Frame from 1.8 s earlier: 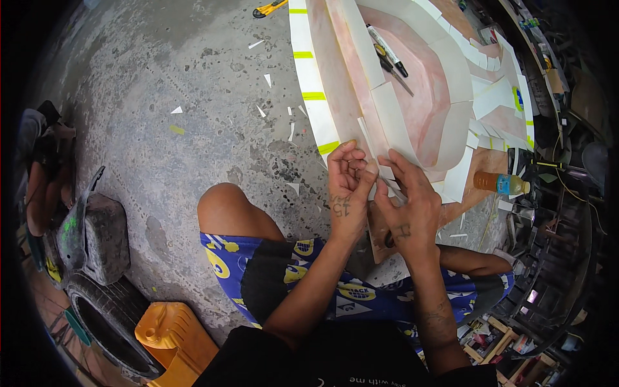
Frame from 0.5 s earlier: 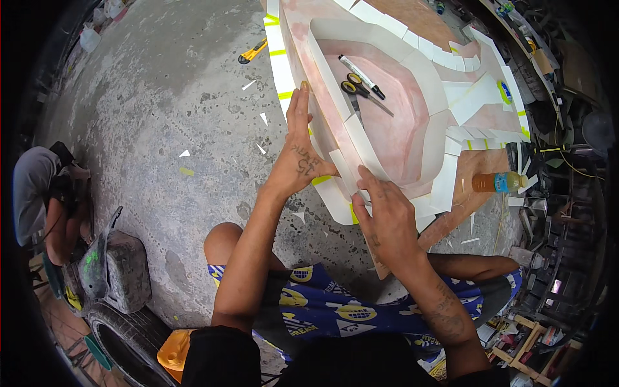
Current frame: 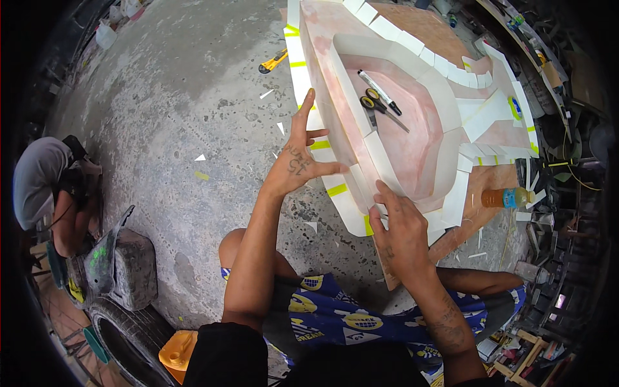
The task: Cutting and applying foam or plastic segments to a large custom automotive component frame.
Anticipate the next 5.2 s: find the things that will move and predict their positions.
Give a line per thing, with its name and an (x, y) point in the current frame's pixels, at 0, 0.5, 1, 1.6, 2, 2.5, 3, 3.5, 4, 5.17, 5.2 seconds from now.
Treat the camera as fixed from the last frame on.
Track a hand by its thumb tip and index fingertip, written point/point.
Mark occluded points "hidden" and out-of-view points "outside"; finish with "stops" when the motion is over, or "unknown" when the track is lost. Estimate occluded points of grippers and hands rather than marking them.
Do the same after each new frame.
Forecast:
white foam segment: (360, 183) (361, 184) (363, 184) (361, 181) (358, 182) (361, 180) (360, 181) (365, 179) (365, 186) (340, 178) (341, 178)
left hand: (341, 166)/(308, 92) (312, 124)/(305, 85) (327, 120)/(317, 85) (358, 183)/(316, 99) (354, 181)/(320, 100) (353, 174)/(313, 94) (356, 173)/(315, 95) (351, 161)/(310, 93) (337, 165)/(325, 153) (332, 183)/(315, 159) (333, 183)/(316, 159)
right hand: (374, 211)/(382, 180) (379, 209)/(384, 182) (381, 209)/(385, 182) (374, 211)/(378, 185) (370, 211)/(376, 182) (374, 212)/(376, 183) (374, 212)/(376, 184) (379, 209)/(382, 180) (380, 230)/(392, 200) (367, 223)/(361, 194) (369, 221)/(362, 195)

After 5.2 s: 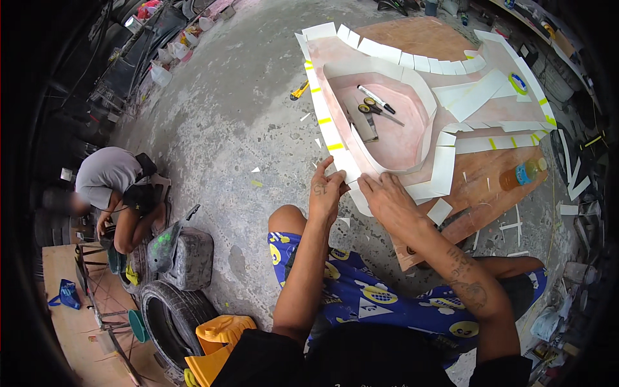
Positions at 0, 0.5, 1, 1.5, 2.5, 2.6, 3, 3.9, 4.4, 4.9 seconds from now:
left hand: (342, 172)/(332, 158) (344, 171)/(334, 160) (345, 174)/(338, 163) (335, 163)/(334, 155) (350, 161)/(342, 147) (350, 161)/(342, 147) (356, 169)/(345, 155) (334, 180)/(325, 175) (355, 225)/(353, 218) (427, 210)/(425, 195)
right hand: (372, 200)/(364, 179) (373, 209)/(365, 180) (376, 209)/(365, 180) (377, 209)/(367, 179) (376, 210)/(367, 181) (377, 210)/(368, 182) (378, 209)/(368, 180) (385, 285)/(397, 255) (403, 286)/(410, 266) (476, 276)/(482, 259)

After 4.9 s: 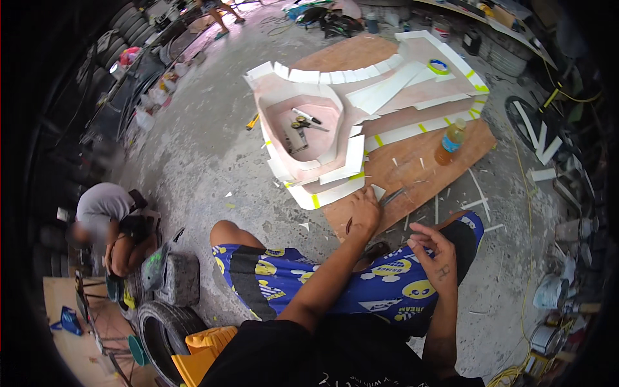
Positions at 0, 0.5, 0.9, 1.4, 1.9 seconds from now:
white foam segment: (376, 193) (336, 223) (231, 168) (247, 136) (263, 161)
left hand: (371, 201)/(368, 189) (343, 235)/(339, 218) (247, 184)/(247, 174) (253, 151)/(256, 147) (267, 171)/(275, 170)
right hand: (409, 243)/(413, 226) (374, 212)/(371, 198) (276, 215)/(280, 209) (246, 216)/(251, 219) (267, 185)/(273, 183)

